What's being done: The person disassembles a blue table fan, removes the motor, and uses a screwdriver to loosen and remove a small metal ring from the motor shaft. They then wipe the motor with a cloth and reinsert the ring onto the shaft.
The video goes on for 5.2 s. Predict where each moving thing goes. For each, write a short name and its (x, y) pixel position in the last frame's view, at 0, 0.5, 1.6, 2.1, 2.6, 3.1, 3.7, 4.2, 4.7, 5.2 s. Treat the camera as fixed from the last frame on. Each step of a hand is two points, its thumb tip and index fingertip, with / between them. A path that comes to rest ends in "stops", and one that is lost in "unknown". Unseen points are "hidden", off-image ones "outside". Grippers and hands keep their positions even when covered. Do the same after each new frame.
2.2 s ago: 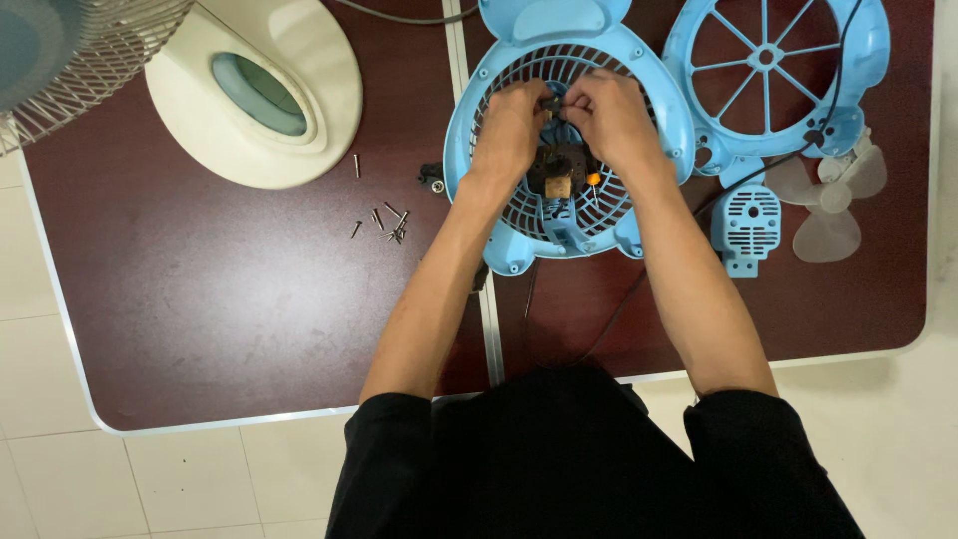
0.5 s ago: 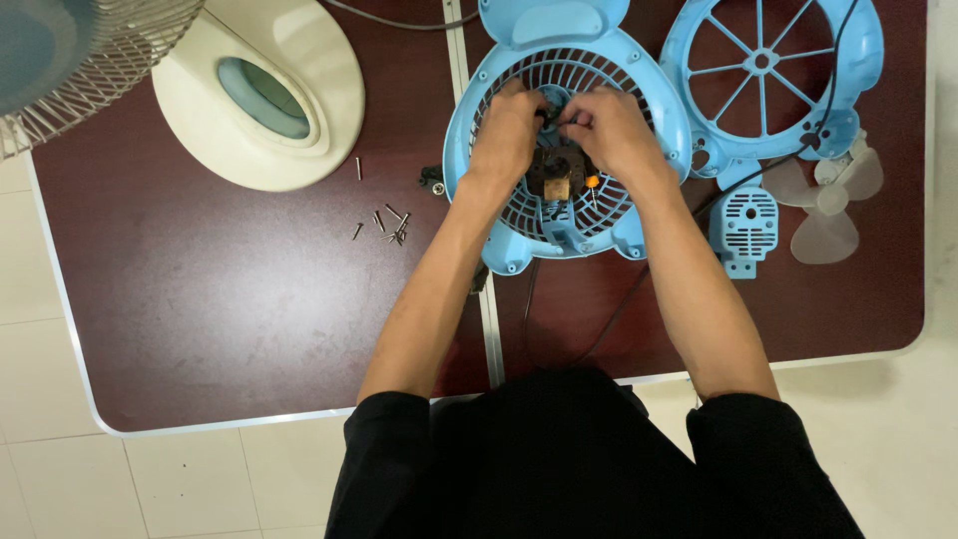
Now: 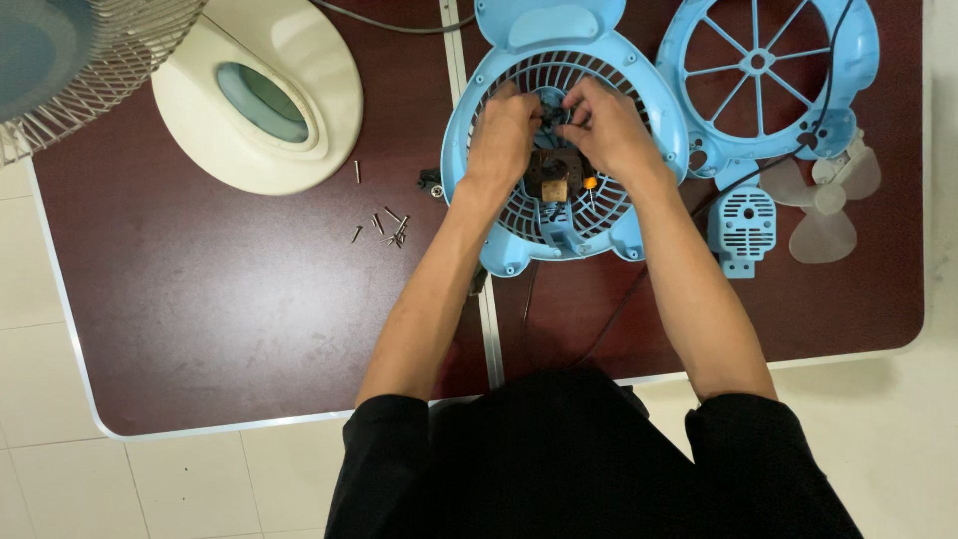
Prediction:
left hand: (531, 121)/(536, 112) (543, 119)/(547, 111) (537, 108)/(534, 102) (547, 109)/(545, 98) (552, 100)/(545, 115) (537, 101)/(531, 112) stops
right hand: (560, 132)/(571, 109) (565, 121)/(570, 98) (558, 121)/(560, 105) (555, 123)/(566, 106) (556, 125)/(562, 110) (555, 120)/(556, 99) (551, 129)/(553, 96) stops

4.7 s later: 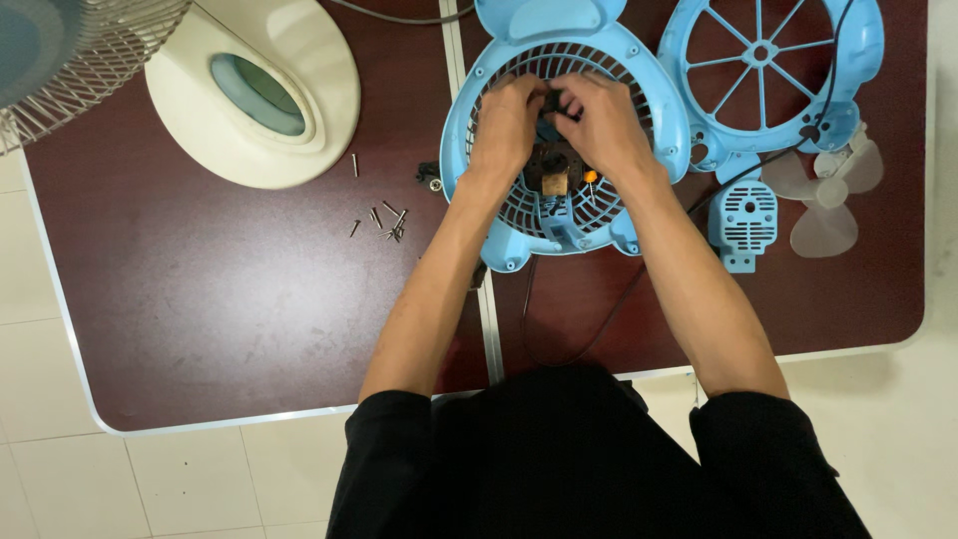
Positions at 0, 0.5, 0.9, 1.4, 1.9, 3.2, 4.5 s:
black bearing bracket: (431, 178) (431, 178) (431, 178) (431, 178) (431, 178) (437, 186) (504, 230)
small black wire bundle: (551, 100) (549, 103) (548, 105) (549, 104) (551, 107) (536, 127) (536, 127)
left hand: (536, 101)/(540, 89) (535, 101)/(537, 94) (535, 98)/(538, 93) (538, 100)/(539, 85) (537, 99)/(539, 86) (445, 200)/(435, 176) (478, 228)/(496, 207)
right hand: (553, 119)/(552, 83) (553, 119)/(549, 86) (548, 122)/(557, 91) (571, 111)/(564, 81) (588, 96)/(572, 85) (659, 136)/(660, 148) (524, 280)/(532, 235)

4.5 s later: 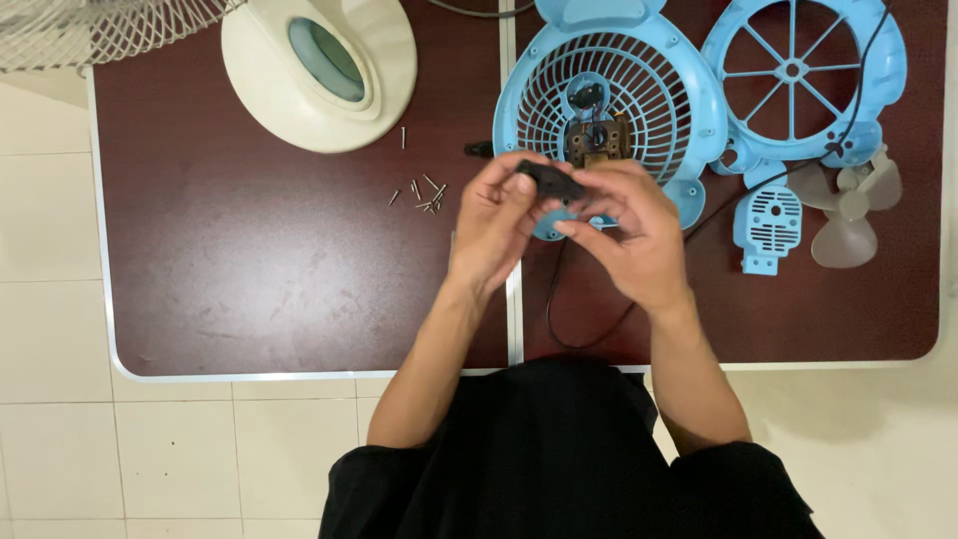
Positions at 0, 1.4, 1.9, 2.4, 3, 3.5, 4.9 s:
motor stator with copper coil: (597, 142) (597, 142) (597, 142) (597, 142) (584, 142) (607, 143) (629, 171)
black bearing bracket: (549, 181) (609, 218) (617, 208) (545, 162) (495, 147) (544, 126) (616, 159)
left hand: (528, 174)/(544, 159) (589, 216)/(599, 180) (608, 228)/(620, 181) (522, 172)/(532, 146) (474, 161)/(484, 135) (534, 144)/(537, 111) (592, 189)/(608, 171)
right hand: (566, 228)/(581, 179) (622, 248)/(649, 217) (636, 220)/(652, 196) (670, 148)/(675, 132) (560, 154)/(611, 124) (583, 166)/(626, 113) (594, 202)/(665, 149)

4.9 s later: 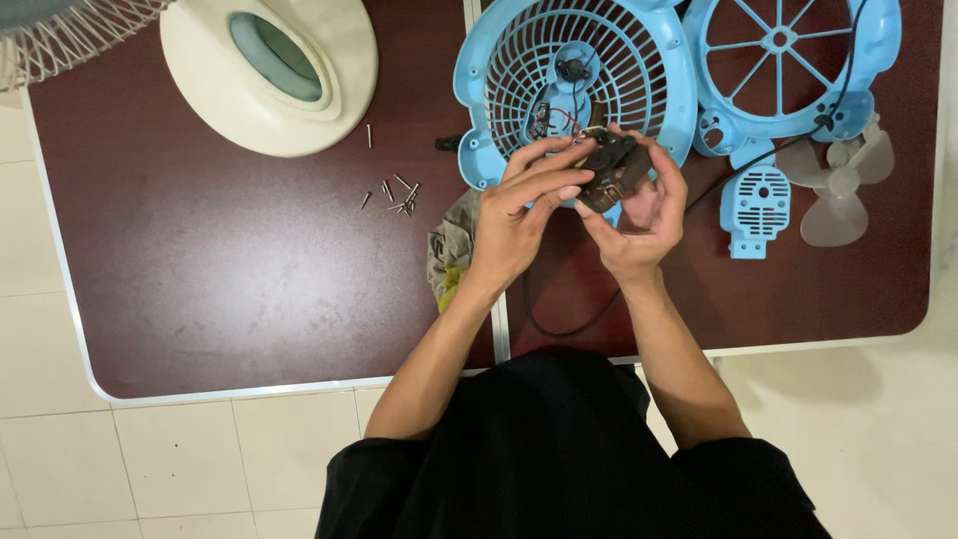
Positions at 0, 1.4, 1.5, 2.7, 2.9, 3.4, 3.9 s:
black bearing bracket: (599, 156) (602, 157) (601, 156) (557, 152) (562, 156) (562, 171) (570, 160)
left hand: (574, 191)/(590, 171) (586, 179)/(589, 150) (585, 180)/(590, 151) (546, 155)/(552, 127) (551, 159)/(558, 127) (550, 169)/(561, 136) (569, 172)/(574, 121)

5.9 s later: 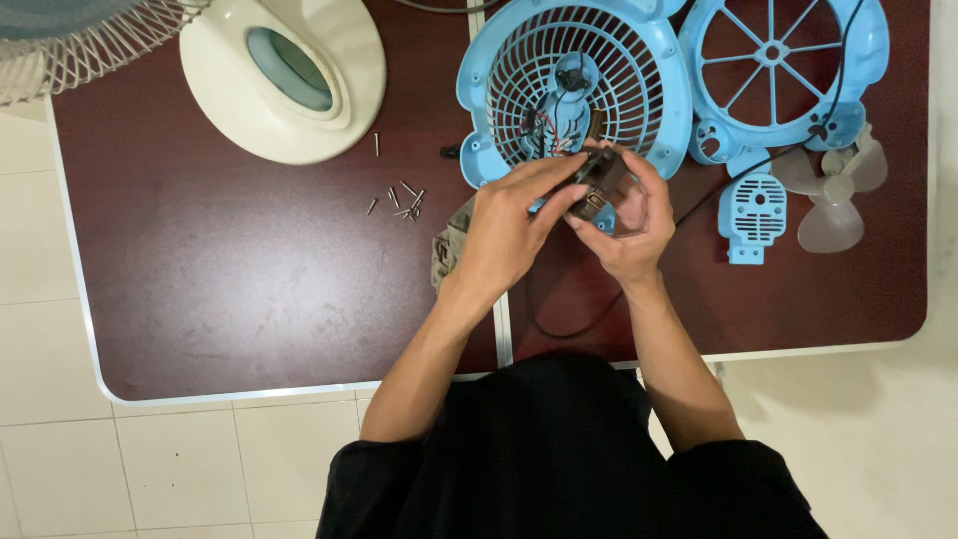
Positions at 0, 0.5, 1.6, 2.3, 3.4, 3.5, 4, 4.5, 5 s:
motor stator with copper coil: (596, 184) (600, 181) (596, 182) (600, 183) (605, 173) (606, 172) (583, 140) (581, 149) (580, 141)
black bearing bracket: (585, 169) (582, 163) (580, 170) (585, 168) (599, 156) (600, 156) (581, 121) (580, 127) (579, 117)
left hand: (580, 192)/(582, 155) (573, 182)/(573, 148) (565, 178)/(577, 155) (574, 180)/(582, 154) (605, 218)/(590, 158) (602, 214)/(587, 153) (560, 124)/(558, 100) (559, 126)/(556, 110) (559, 111)/(562, 113)
right hand: (570, 216)/(624, 154) (574, 215)/(626, 150) (568, 214)/(617, 147) (570, 218)/(626, 150) (579, 202)/(638, 147) (572, 200)/(640, 145) (624, 130)/(610, 113) (612, 128)/(600, 125) (611, 121)/(594, 125)

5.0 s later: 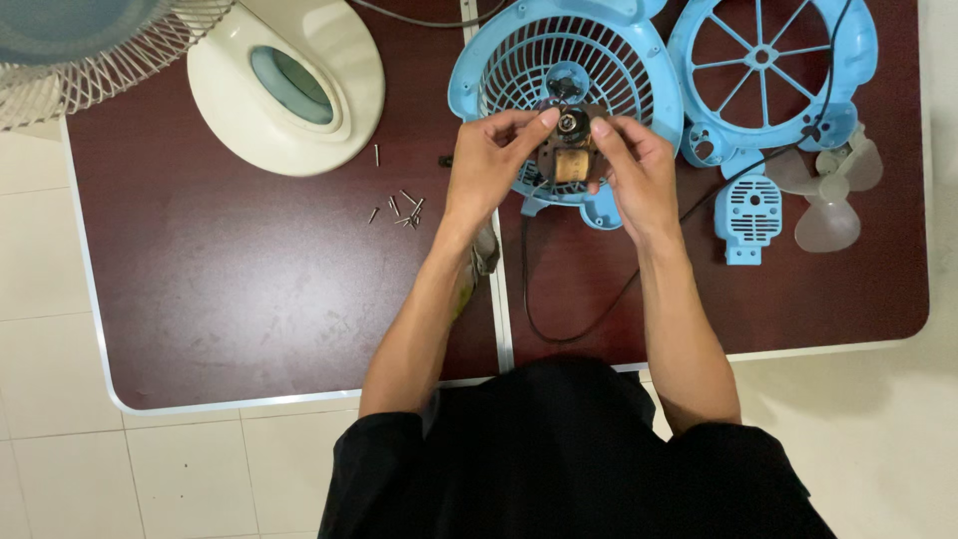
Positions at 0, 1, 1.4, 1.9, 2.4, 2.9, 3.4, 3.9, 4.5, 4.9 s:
blue fan housing with grille: (567, 102) (585, 94) (582, 94) (580, 95) (591, 88) (605, 83) (606, 87) (603, 90) (580, 114) (578, 126)
motor stator with copper coil: (572, 145) (613, 118) (630, 116) (621, 127) (629, 122) (622, 124) (619, 128) (620, 128) (614, 160) (595, 172)
black bearing bracket: (570, 123) (614, 97) (633, 94) (621, 104) (631, 100) (624, 103) (619, 106) (619, 107) (613, 142) (594, 155)
metal rotor with shaft: hidden hidden hidden hidden (493, 156) (490, 152) (483, 162) (545, 112) (539, 174) (536, 173)
left hand: (551, 117)/(554, 120) (489, 136)/(484, 120) (460, 139)/(465, 121) (490, 178)/(490, 145) (523, 171)/(493, 129) (487, 157)/(487, 121) (480, 166)/(487, 148) (537, 106)/(545, 95) (533, 179)/(538, 173) (533, 171)/(520, 169)
right hand: (601, 125)/(585, 130) (649, 97)/(626, 99) (668, 97)/(644, 98) (658, 105)/(634, 103) (667, 102)/(646, 105) (659, 106)/(639, 105) (654, 107)/(634, 106) (655, 108)/(633, 110) (647, 140)/(629, 148) (623, 154)/(607, 156)

